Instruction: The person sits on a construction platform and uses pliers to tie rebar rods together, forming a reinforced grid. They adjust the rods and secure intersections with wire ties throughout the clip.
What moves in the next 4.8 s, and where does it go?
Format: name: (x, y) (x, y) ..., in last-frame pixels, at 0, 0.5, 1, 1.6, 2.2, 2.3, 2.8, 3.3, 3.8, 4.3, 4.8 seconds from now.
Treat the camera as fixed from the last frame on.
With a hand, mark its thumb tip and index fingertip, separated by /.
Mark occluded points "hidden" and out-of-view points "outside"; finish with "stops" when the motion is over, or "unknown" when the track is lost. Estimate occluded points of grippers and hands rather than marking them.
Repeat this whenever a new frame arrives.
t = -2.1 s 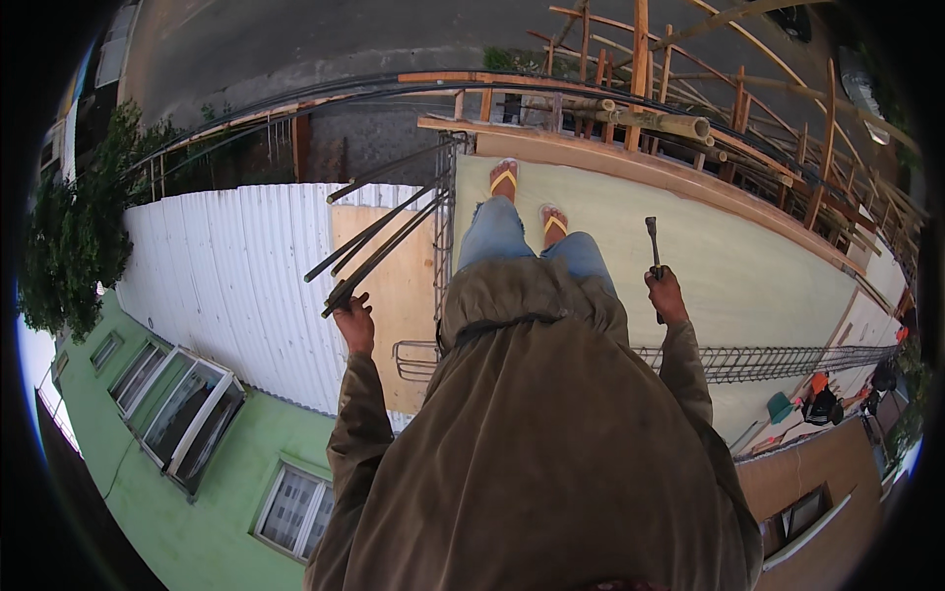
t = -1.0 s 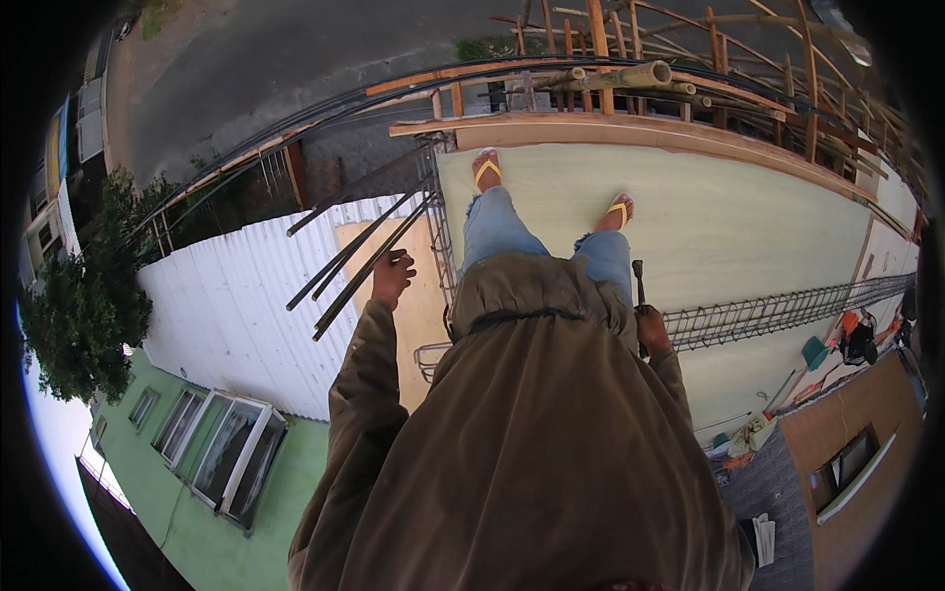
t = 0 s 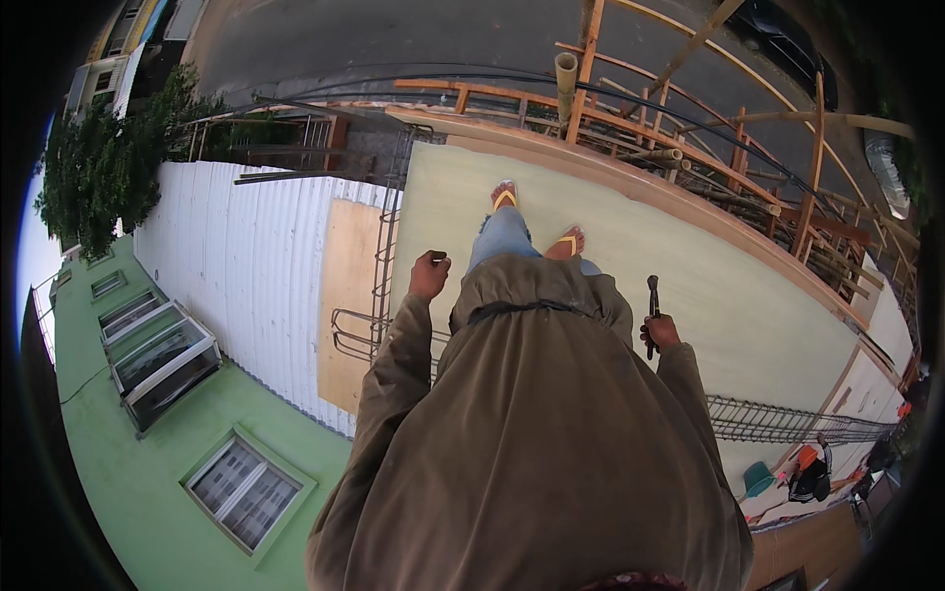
metal pliers: (654, 310) (661, 299) (658, 301) (664, 299) (669, 293) (671, 293) (665, 291) (666, 280) (660, 283) (652, 285) (652, 280)
left hand: (450, 260)/(445, 257) (456, 281)/(453, 279) (459, 279)/(455, 276) (464, 275)/(461, 274) (473, 274)/(471, 274) (475, 274)/(473, 274) (475, 276)/(473, 275) (476, 283)/(473, 278) (466, 358)/(469, 348) stops
right hand: (648, 317)/(647, 322) (653, 308)/(653, 314) (651, 310)/(652, 317) (658, 305)/(659, 313) (663, 303)/(666, 310) (664, 304)/(667, 311) (661, 303)/(665, 309) (663, 295)/(668, 301) (657, 298)/(661, 304) (650, 300)/(654, 305) (648, 294)/(652, 300)

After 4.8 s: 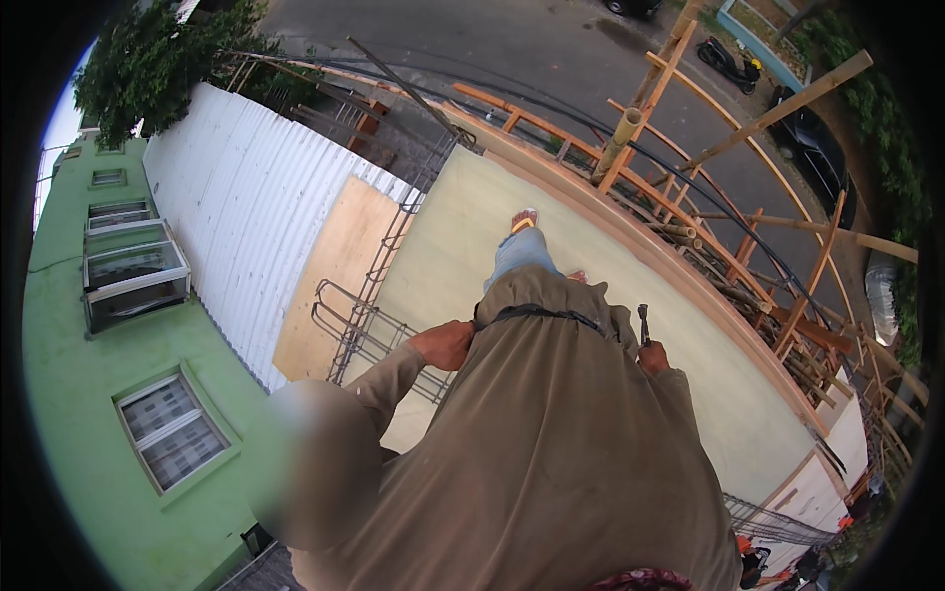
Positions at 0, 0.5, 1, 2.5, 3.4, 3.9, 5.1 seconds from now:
metal pliers: (645, 335) (657, 336) (655, 329) (651, 329) (647, 351) (605, 393) (622, 446)
left hand: (473, 356)/(474, 349) (478, 357)/(478, 353) (521, 300)/(526, 288) (568, 314)/(579, 298) (604, 327)/(607, 315) (636, 361)/(638, 358) (695, 264)/(694, 252)
right hand: (638, 347)/(640, 353) (650, 347)/(652, 354) (650, 342)/(652, 349) (648, 345)/(650, 352) (638, 357)/(640, 363) (596, 399)/(593, 397) (623, 441)/(612, 442)

